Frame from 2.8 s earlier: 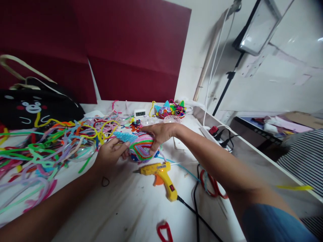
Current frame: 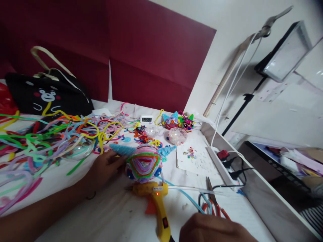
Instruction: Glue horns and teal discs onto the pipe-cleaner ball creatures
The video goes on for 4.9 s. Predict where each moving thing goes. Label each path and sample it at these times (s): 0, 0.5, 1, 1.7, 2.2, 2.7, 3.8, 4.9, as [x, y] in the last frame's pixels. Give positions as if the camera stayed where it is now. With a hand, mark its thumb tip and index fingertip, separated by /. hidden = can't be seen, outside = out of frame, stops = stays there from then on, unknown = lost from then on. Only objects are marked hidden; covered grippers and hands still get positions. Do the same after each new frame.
yellow hot glue gun: [156, 194] [156, 194] [156, 194] [156, 194] [156, 194] [156, 194] [173, 205] [209, 177]
red-handled scissors: [213, 202] [213, 202] [213, 202] [213, 202] [216, 216] [217, 210] stops

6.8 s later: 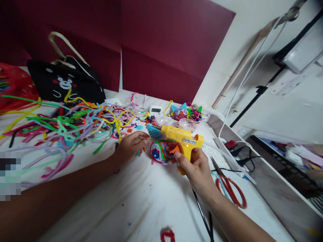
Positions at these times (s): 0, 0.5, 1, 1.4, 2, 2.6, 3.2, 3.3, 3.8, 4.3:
yellow hot glue gun: [184, 140] [185, 139] [185, 138] [184, 138] [189, 136] [201, 138] [185, 142] stops
left hand: [149, 141]/[148, 139] [156, 153]/[160, 135] [157, 163]/[162, 135] [159, 162]/[161, 137] [158, 160]/[163, 132] [158, 165]/[162, 135] [160, 161]/[158, 136] [159, 162]/[158, 136] [152, 135]/[155, 131] [155, 136]/[157, 131]
right hand: [176, 151]/[179, 145] [177, 151]/[180, 144] [177, 150]/[180, 143] [177, 150]/[179, 143] [182, 148]/[184, 142] [192, 152]/[195, 143] [179, 154]/[182, 146] [178, 154]/[181, 147] [179, 152]/[182, 148] [177, 154]/[180, 148]

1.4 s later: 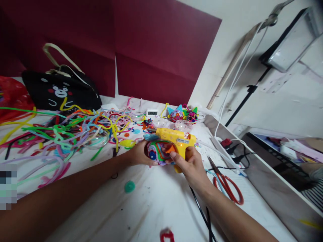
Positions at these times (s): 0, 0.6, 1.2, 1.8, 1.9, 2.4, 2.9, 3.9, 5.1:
light blue pipe-cleaner horn: [150, 137] [151, 139] [150, 132] [148, 132] [148, 132] [147, 131] stops
yellow hot glue gun: [179, 140] [183, 138] [194, 139] [179, 144] [180, 144] [181, 144] [180, 144] [186, 167] [177, 189]
left hand: [156, 164]/[158, 140] [156, 163]/[159, 135] [155, 167]/[158, 138] [157, 164]/[155, 139] [157, 165]/[155, 139] [148, 138]/[151, 135] [151, 140]/[153, 135] [151, 139]/[145, 142] [151, 139]/[146, 141]
right hand: [172, 152]/[174, 145] [176, 150]/[179, 144] [185, 153]/[189, 145] [174, 156]/[177, 148] [173, 156]/[176, 148] [173, 154]/[177, 150] [171, 156]/[176, 150] [188, 182]/[190, 178] [167, 163]/[157, 134]

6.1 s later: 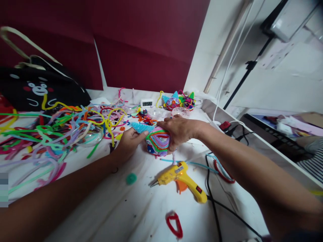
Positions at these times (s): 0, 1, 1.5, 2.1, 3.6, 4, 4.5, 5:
yellow hot glue gun: [179, 175] [179, 175] [179, 175] [179, 175] [183, 172] [211, 137] [188, 122] [180, 121]
right hand: [169, 154]/[159, 131] [161, 143]/[159, 136] [160, 143]/[158, 137] [161, 142]/[157, 136] [193, 191]/[195, 179] [206, 153]/[209, 154] [186, 136]/[189, 128] [181, 132]/[184, 128]

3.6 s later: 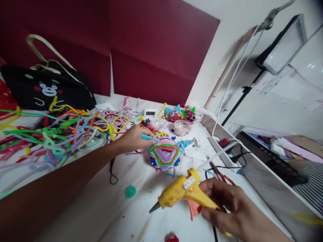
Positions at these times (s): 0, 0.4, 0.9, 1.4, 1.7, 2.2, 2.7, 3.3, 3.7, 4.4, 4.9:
yellow hot glue gun: [186, 188] [215, 155] [192, 137] [184, 135] [182, 135] stops
right hand: [198, 211]/[199, 197] [213, 171]/[214, 172] [192, 153]/[194, 144] [187, 147]/[189, 143] [185, 146]/[188, 142] [183, 145]/[188, 143] [183, 144]/[188, 141] [183, 145]/[188, 144] [187, 146]/[192, 145] [184, 147]/[190, 146] [187, 146]/[193, 147]

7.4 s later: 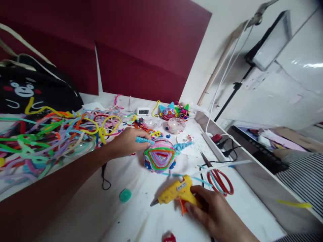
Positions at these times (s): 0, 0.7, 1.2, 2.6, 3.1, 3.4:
left hand: [148, 144]/[150, 143] [149, 144]/[150, 143] [150, 145]/[151, 142] [151, 151]/[145, 141] stops
right hand: [184, 204]/[186, 203] [160, 154]/[153, 143] [160, 154]/[154, 144] [162, 155]/[156, 147] stops

